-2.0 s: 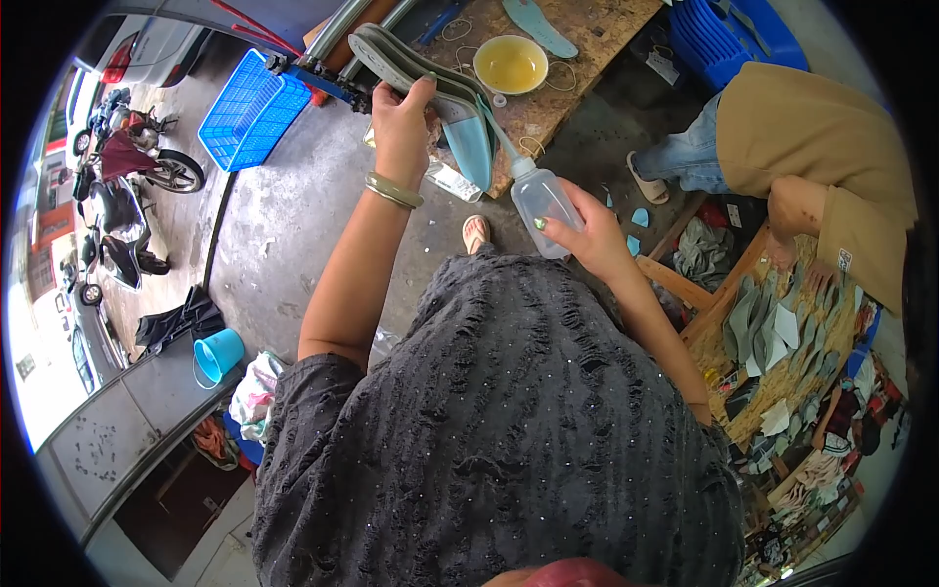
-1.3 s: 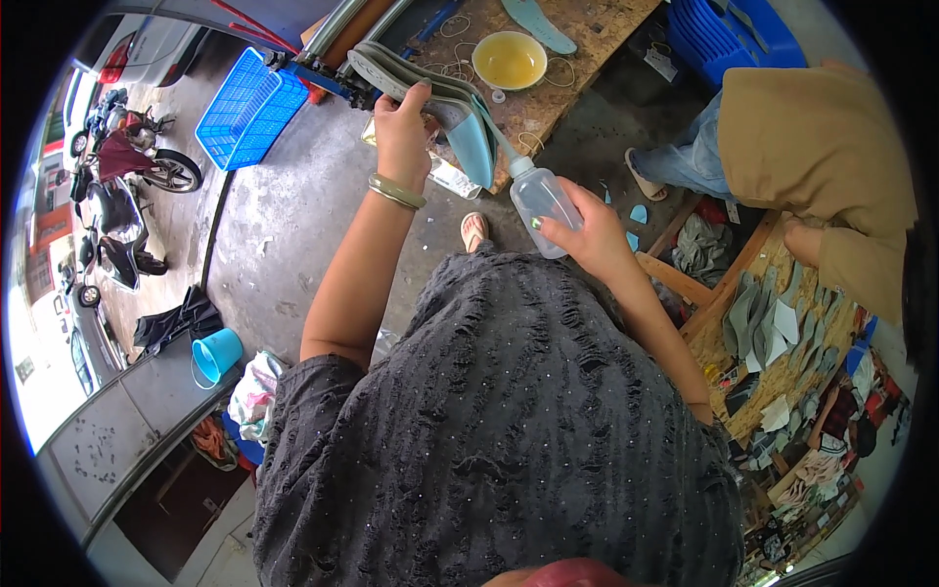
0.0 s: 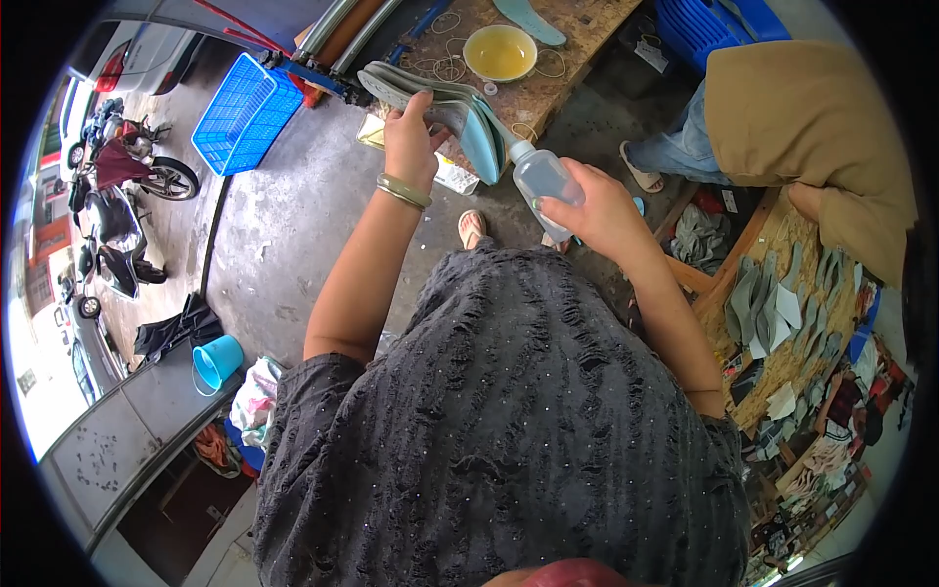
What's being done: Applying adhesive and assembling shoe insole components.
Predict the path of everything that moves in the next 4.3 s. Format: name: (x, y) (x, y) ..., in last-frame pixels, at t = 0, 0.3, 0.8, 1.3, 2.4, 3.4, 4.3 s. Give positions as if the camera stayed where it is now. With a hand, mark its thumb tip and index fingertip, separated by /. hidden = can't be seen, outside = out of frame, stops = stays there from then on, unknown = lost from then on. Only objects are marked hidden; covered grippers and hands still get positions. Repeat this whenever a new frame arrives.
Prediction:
clear plastic squeeze bottle: (546, 186) (545, 187) (543, 189) (540, 189) (542, 192) (545, 198) (562, 200)
right hand: (546, 204)/(562, 162) (545, 205)/(561, 166) (543, 202)/(542, 186) (538, 203)/(547, 171) (541, 205)/(537, 187) (553, 199)/(535, 194) (564, 219)/(576, 176)

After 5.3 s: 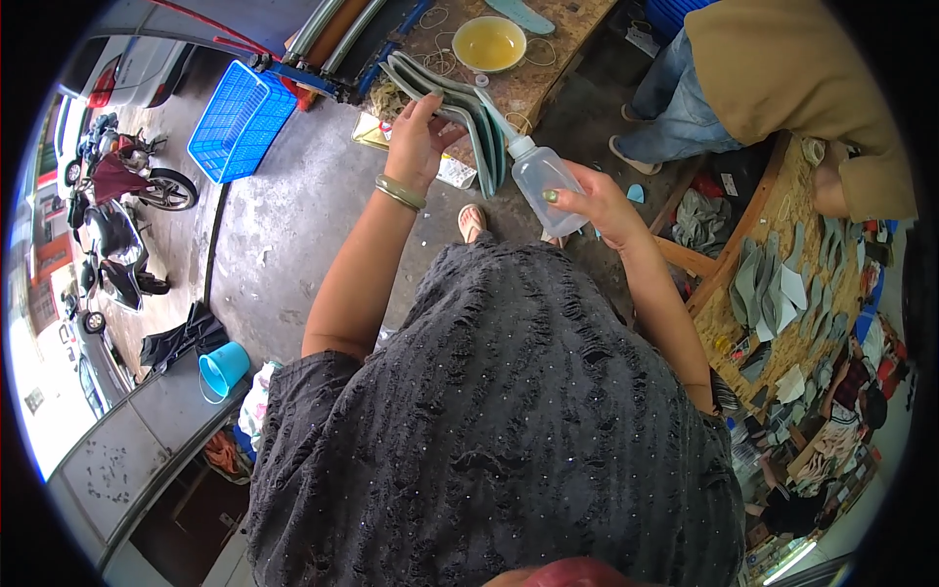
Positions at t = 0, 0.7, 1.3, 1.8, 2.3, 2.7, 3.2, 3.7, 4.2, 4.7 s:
stack of grey shoe soles with blue toe pads: (458, 109) (382, 133) (343, 142) (324, 196) (278, 317) (322, 256) (357, 214) (390, 228) (509, 300) (559, 335)
clear plastic squeeze bottle: (547, 186) (513, 127) (488, 101) stops
long dark flat strip: hidden hidden hidden (387, 130) (365, 175) (353, 203) hidden hidden hidden hidden
left hand: (433, 98)/(444, 96) (354, 130)/(362, 124) (312, 138)/(321, 129) (302, 192)/(314, 182) (253, 319)/(260, 311) (301, 254)/(306, 251) (339, 210)/(348, 205) (371, 220)/(383, 213) (501, 288)/(522, 265) (557, 332)/(578, 299)
right hand: (555, 196)/(539, 172) (511, 141)/(524, 115) (495, 137)/(506, 123) (450, 135)/(453, 131) (453, 130)/(464, 118) (480, 172)/(489, 142) (494, 203)/(495, 173) (546, 241)/(546, 218) (602, 346)/(617, 317) (610, 379)/(635, 364)

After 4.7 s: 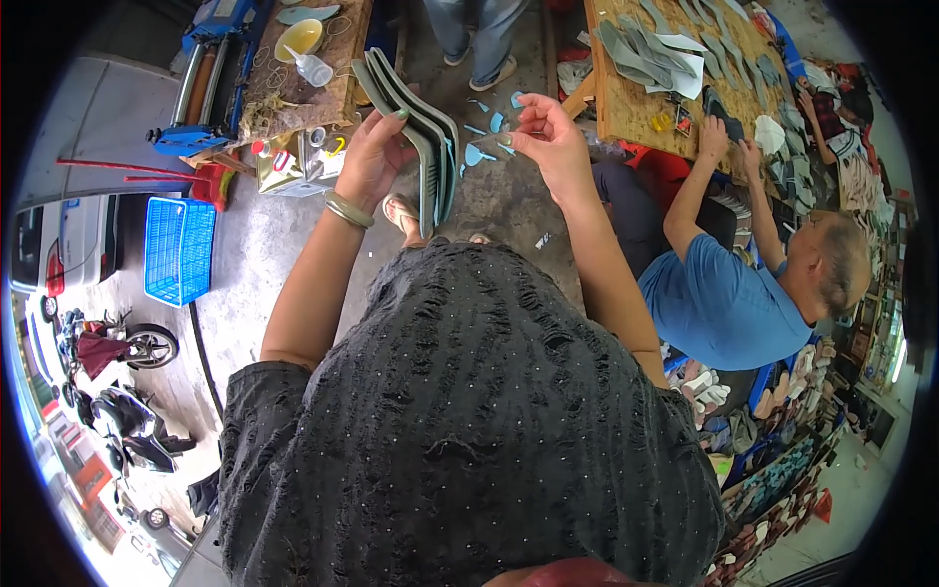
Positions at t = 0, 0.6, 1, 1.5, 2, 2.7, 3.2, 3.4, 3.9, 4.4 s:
stack of grey shoe soles with blue toe pads: (421, 129) (419, 127) (419, 117) (422, 109) (426, 106) (433, 103) (437, 103) (443, 103) (458, 115) (451, 113)
left hand: (400, 112)/(415, 94) (400, 113)/(402, 101) (400, 105)/(399, 94) (401, 95)/(404, 83) (415, 92)/(412, 86) (422, 92)/(419, 81) (429, 95)/(426, 82) (441, 97)/(434, 85) (447, 109)/(444, 82) (438, 106)/(437, 80)
right hand: (507, 137)/(515, 105) (465, 146)/(468, 127) (465, 141)/(469, 130) (461, 129)/(473, 113) (472, 119)/(472, 107) (480, 125)/(478, 117) (487, 133)/(483, 118) (493, 134)/(490, 125) (501, 135)/(496, 130) (501, 146)/(495, 135)

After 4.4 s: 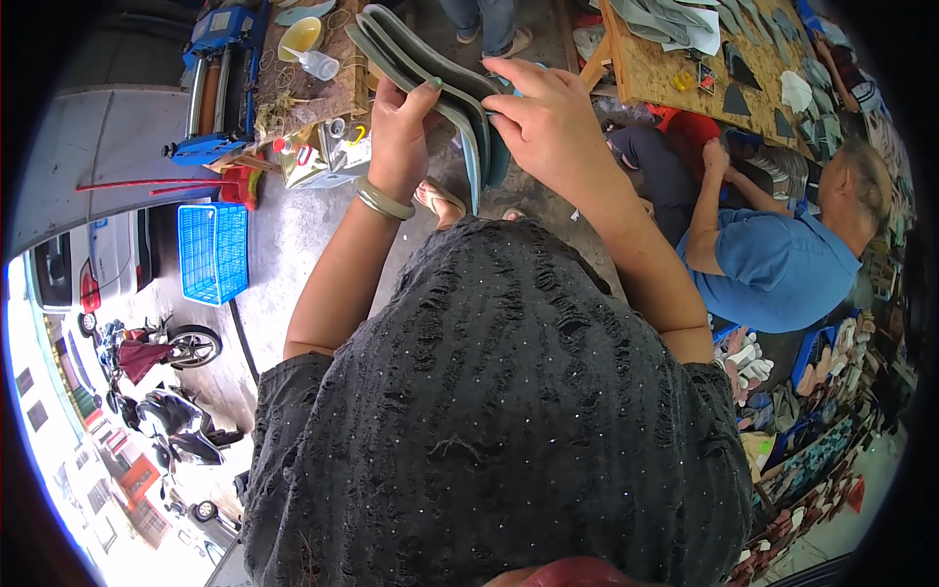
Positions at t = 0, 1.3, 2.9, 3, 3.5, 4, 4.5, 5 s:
stack of grey shoe soles with blue toe pads: (446, 88) (451, 93) (478, 79) (474, 79) (477, 82) (362, 65) (368, 39) (426, 17)
single grey shoe sole with blue toe pad: hidden hidden hidden hidden hidden (483, 40) (560, 20) outside
left hand: (429, 83)/(428, 58) (453, 85)/(421, 71) (479, 74)/(444, 56) (477, 75)/(445, 59) (471, 76)/(454, 58) (336, 31)/(403, 9) (354, 9)/(394, 4) outside
right hand: (501, 115)/(493, 105) (520, 110)/(519, 74) (546, 85)/(556, 42) (546, 87)/(547, 47) (525, 36)/(514, 28) outside/(494, 2) (580, 4)/(578, 8) outside

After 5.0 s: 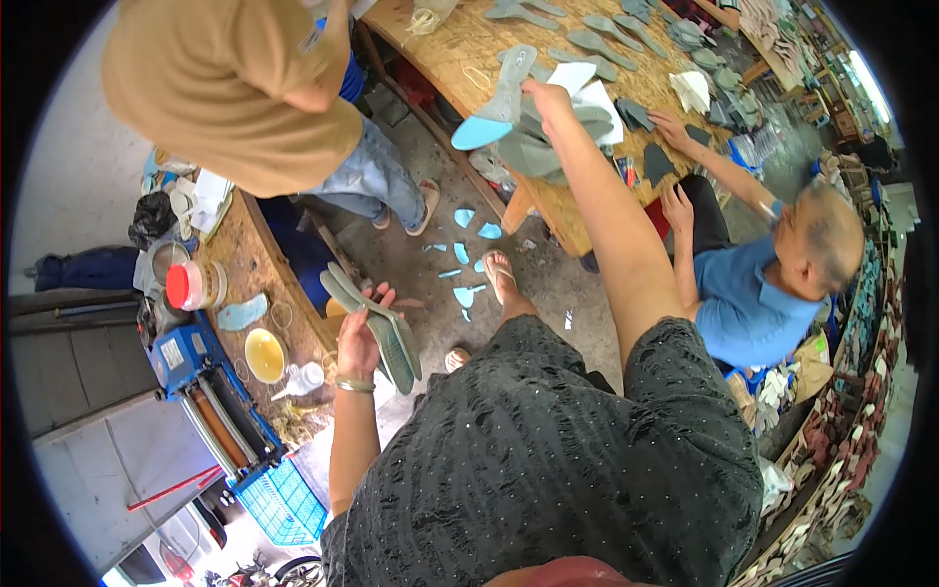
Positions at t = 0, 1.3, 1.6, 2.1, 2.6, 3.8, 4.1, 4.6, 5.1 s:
stack of grey shoe soles with blue toe pads: (381, 326) (458, 181) (473, 206) (442, 261) (431, 237) (369, 262) (317, 341) (351, 490) (372, 520)
long dark flat strip: (403, 304) hidden hidden hidden hidden hidden hidden (326, 432) (345, 452)
left hand: (361, 308)/(371, 289) (449, 166)/(447, 165) (476, 188)/(470, 183) (409, 240)/(414, 224) (392, 219)/(406, 200) (308, 260)/(339, 239) (273, 358)/(291, 321) (323, 513)/(310, 473) (350, 540)/(341, 507)
right hand: (520, 85)/(520, 90) (502, 121)/(502, 123) (469, 174)/(475, 173) (459, 207)/(459, 208) (458, 173)/(457, 173) (425, 153)/(408, 157) (385, 201)/(372, 166) (345, 333)/(319, 308) (319, 324)/(296, 294)

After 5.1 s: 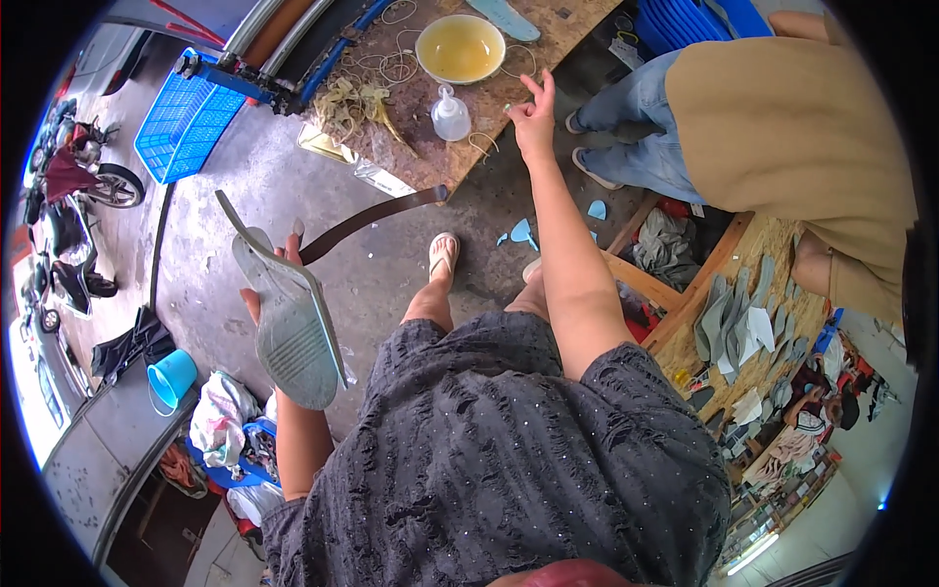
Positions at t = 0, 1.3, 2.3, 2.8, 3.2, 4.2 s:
stack of grey shoe soles with blue toe pads: (289, 305) (294, 295) (281, 302) (293, 277) (292, 271) (392, 224)
left hand: (236, 291)/(276, 248) (249, 284)/(285, 245) (228, 287)/(272, 243) (229, 301)/(246, 243) (221, 323)/(238, 247) (300, 359)/(401, 273)
right hand: (509, 110)/(544, 76) (531, 99)/(547, 85) (485, 128)/(499, 102) (355, 323)/(336, 267) (362, 301)/(340, 253) (536, 98)/(480, 105)

